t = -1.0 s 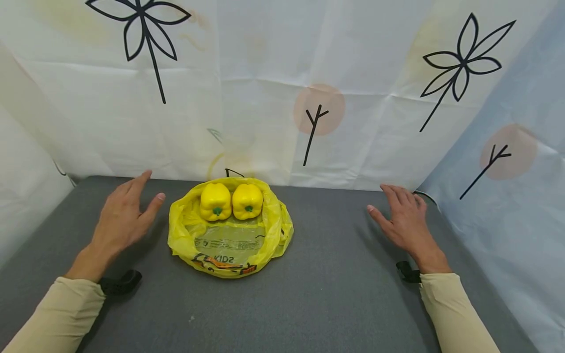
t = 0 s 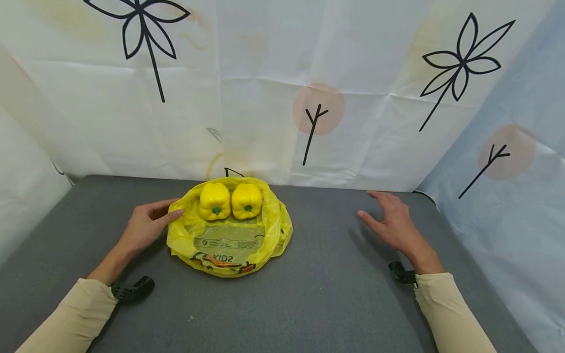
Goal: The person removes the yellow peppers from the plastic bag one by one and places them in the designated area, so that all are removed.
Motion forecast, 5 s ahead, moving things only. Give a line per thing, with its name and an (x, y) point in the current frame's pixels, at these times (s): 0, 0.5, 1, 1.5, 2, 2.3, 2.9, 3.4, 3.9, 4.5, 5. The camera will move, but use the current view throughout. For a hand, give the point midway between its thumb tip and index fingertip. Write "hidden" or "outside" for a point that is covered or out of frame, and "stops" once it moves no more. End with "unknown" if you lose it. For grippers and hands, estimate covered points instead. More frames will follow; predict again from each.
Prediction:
yellow bell pepper: (246, 201) (246, 201) (246, 201) (246, 201) (246, 201) (246, 201) (246, 201) (245, 201) (247, 196) (266, 190) (296, 195)
right hand: (365, 203) (349, 204) (314, 203) (274, 188) (249, 184) (248, 185) (246, 188) (241, 197) (243, 189) (266, 183) (298, 188)

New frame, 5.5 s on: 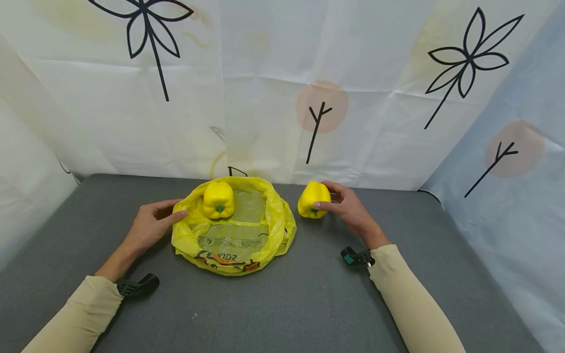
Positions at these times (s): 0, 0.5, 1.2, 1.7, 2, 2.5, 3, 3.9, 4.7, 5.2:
right hand: (316, 193) (319, 195) (318, 194) (317, 193) (318, 192) (325, 187) (328, 183) (296, 171) (252, 166) (227, 171)

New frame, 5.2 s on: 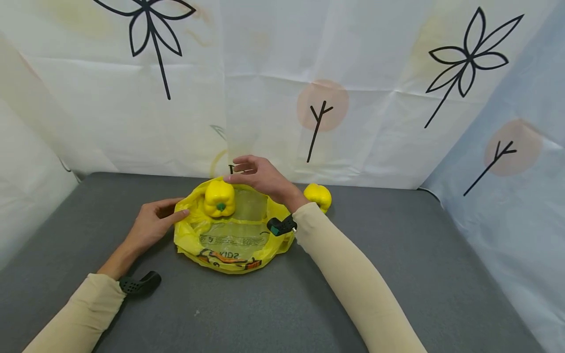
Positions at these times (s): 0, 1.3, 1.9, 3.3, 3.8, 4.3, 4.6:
yellow bell pepper: (219, 199) (220, 199) (220, 198) (243, 196) (273, 193) (305, 184) (324, 182)
right hand: (229, 170) (217, 187) (217, 189) (241, 186) (273, 185) (307, 176) (327, 173)

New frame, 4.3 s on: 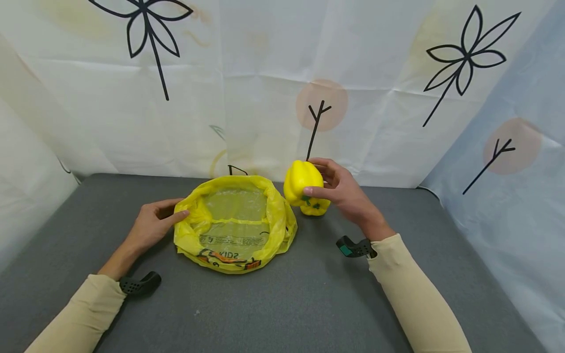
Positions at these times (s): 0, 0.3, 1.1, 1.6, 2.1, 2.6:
yellow bell pepper: (304, 183) (322, 182) (356, 191) (350, 198) stops
right hand: (305, 175) (325, 173) (359, 182) (352, 188) stops

